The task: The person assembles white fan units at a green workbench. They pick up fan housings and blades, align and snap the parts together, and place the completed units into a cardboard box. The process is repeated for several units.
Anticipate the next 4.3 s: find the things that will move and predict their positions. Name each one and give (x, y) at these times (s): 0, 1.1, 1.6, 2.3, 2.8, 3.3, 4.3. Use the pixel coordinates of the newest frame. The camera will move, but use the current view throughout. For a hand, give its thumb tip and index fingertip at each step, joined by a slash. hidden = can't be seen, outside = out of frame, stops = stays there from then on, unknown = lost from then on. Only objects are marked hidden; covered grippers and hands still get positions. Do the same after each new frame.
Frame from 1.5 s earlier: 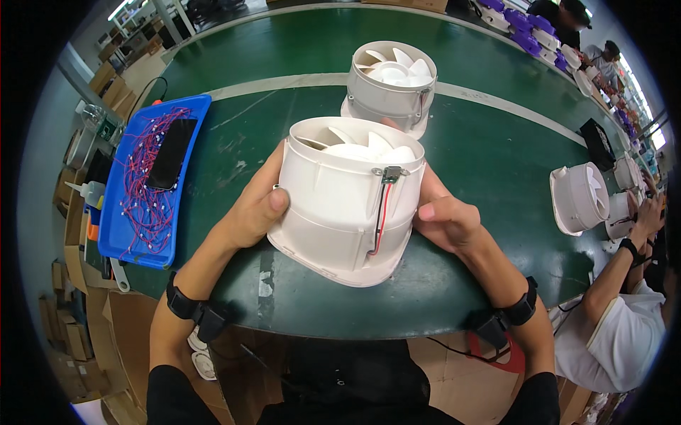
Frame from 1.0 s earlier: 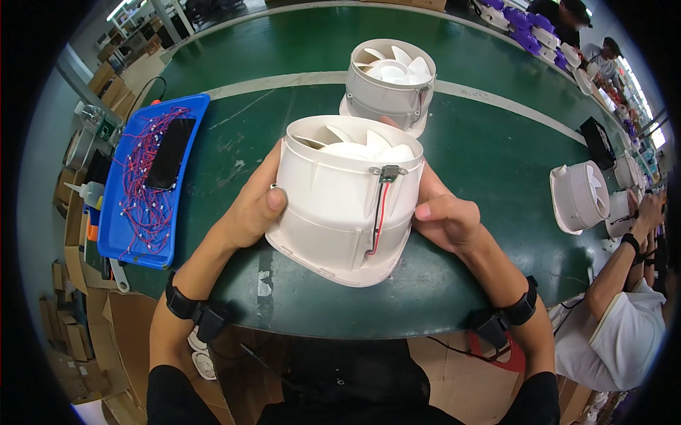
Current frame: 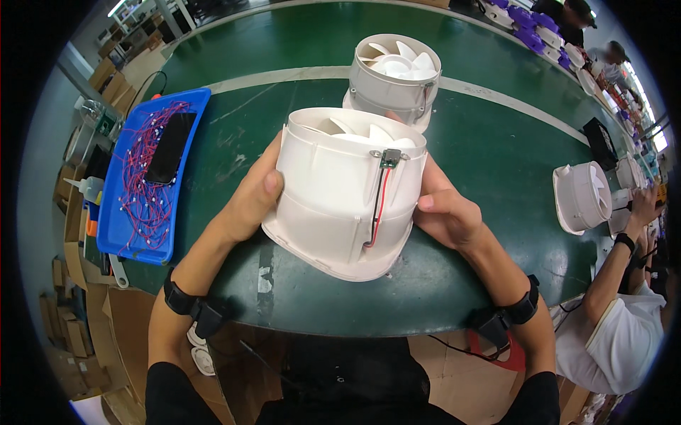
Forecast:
white fan unit with red wire: (346, 194) (340, 185) (359, 169) (355, 171) (348, 172) (343, 165) (342, 167)
right hand: (430, 209)/(386, 121) (416, 182)/(393, 122) (412, 181)/(416, 101) (411, 218)/(419, 123) (380, 241)/(403, 136) (384, 203)/(412, 109) (383, 202)/(417, 108)

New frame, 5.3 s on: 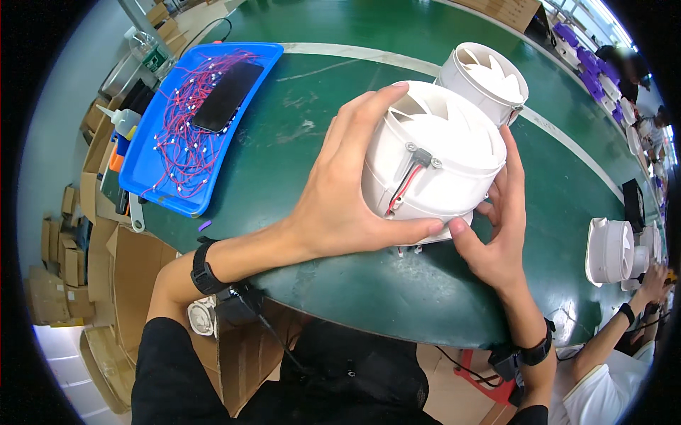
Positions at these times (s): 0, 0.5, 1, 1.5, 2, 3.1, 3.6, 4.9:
white fan unit with red wire: (433, 161) (430, 162) (429, 161) (433, 154) (474, 177) (568, 246) stops
white fan unit with side port and red wire: hidden hidden hidden hidden hidden (146, 295) (192, 256) (328, 231)
left hand: (425, 220)/(397, 86) (424, 219)/(392, 84) (425, 221)/(398, 90) (412, 198)/(403, 118) (436, 116)/(451, 59) (222, 344)/(246, 331) (204, 278)/(193, 265) (358, 312)/(348, 281)
right hand: (454, 215)/(508, 128) (456, 213)/(504, 128) (455, 212)/(500, 133) (513, 175)/(504, 140) (453, 220)/(457, 186) (477, 328)/(473, 320) (410, 329)/(426, 302) (431, 318)/(436, 291)

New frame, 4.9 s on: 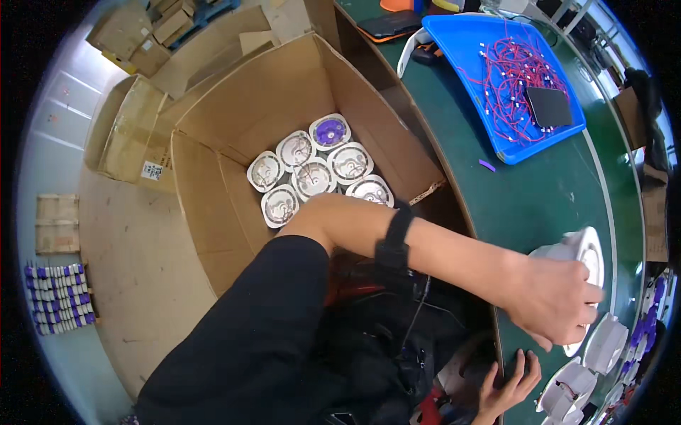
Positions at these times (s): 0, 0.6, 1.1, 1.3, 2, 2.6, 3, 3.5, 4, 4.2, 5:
white fan unit with side port and red wire: (566, 282) (574, 285) (574, 285) (574, 285) (574, 285) (574, 285) (574, 285) (574, 285) (580, 321) (581, 332) (605, 304)
white fan unit with side port and red wire: (305, 233) (305, 233) (305, 233) (304, 238) (304, 242) (295, 240) (294, 184) (343, 148) (544, 247) (576, 217) (618, 216)
left hand: (544, 336)/(569, 320) (294, 194)/(292, 191) (298, 236)/(299, 228) (296, 243)/(299, 229) (294, 228)/(299, 223) (289, 223)/(294, 220) (268, 161)/(270, 161) (288, 132)/(317, 118) (542, 196)/(541, 176) (573, 173)/(576, 154) (600, 319)/(639, 286)
right hand: (501, 363)/(525, 351) (501, 360)/(523, 353) (504, 366)/(527, 355) (503, 366)/(526, 355) (502, 366)/(524, 355) (501, 366)/(523, 354) (502, 364)/(524, 351) (529, 353)/(563, 344) (546, 347)/(567, 349) (557, 353)/(573, 360) (607, 332)/(607, 301)

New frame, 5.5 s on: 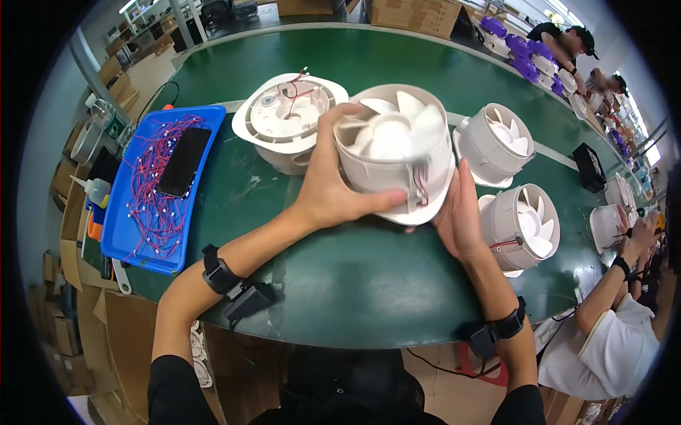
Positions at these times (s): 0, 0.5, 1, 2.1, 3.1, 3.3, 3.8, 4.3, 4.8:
white fan unit with side port and red wire: (396, 154) (418, 167) (411, 178) (388, 153) (395, 174) (402, 177) (402, 176) (410, 179) (436, 182)
left hand: (401, 198)/(360, 107) (383, 213)/(354, 107) (364, 165)/(366, 130) (344, 154)/(355, 138) (384, 194)/(360, 140) (391, 203)/(363, 137) (372, 192)/(376, 166) (401, 209)/(377, 144) (387, 204)/(389, 153)
right hand: (463, 159)/(421, 150) (481, 165)/(457, 135) (474, 179)/(466, 123) (453, 172)/(439, 141) (406, 200)/(459, 136) (431, 186)/(464, 137) (464, 163)/(434, 151) (454, 179)/(456, 137) (498, 167)/(450, 148)

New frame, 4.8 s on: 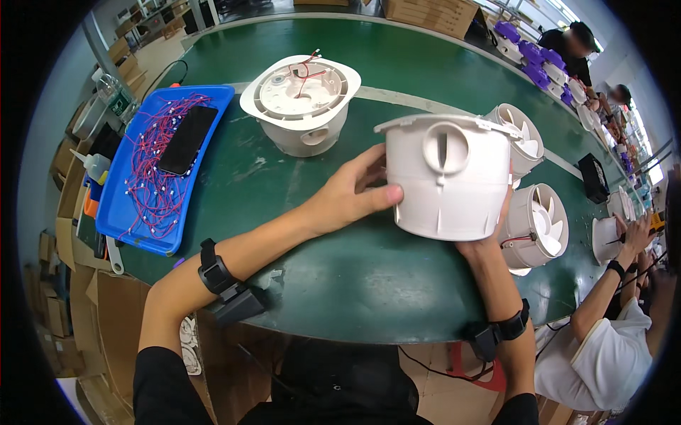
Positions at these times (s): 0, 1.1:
white fan unit with side port and red wire: (447, 176) (429, 153)
left hand: (401, 192)/(402, 143) (403, 182)/(374, 113)
right hand: (511, 166)/(463, 144) (436, 200)/(469, 141)

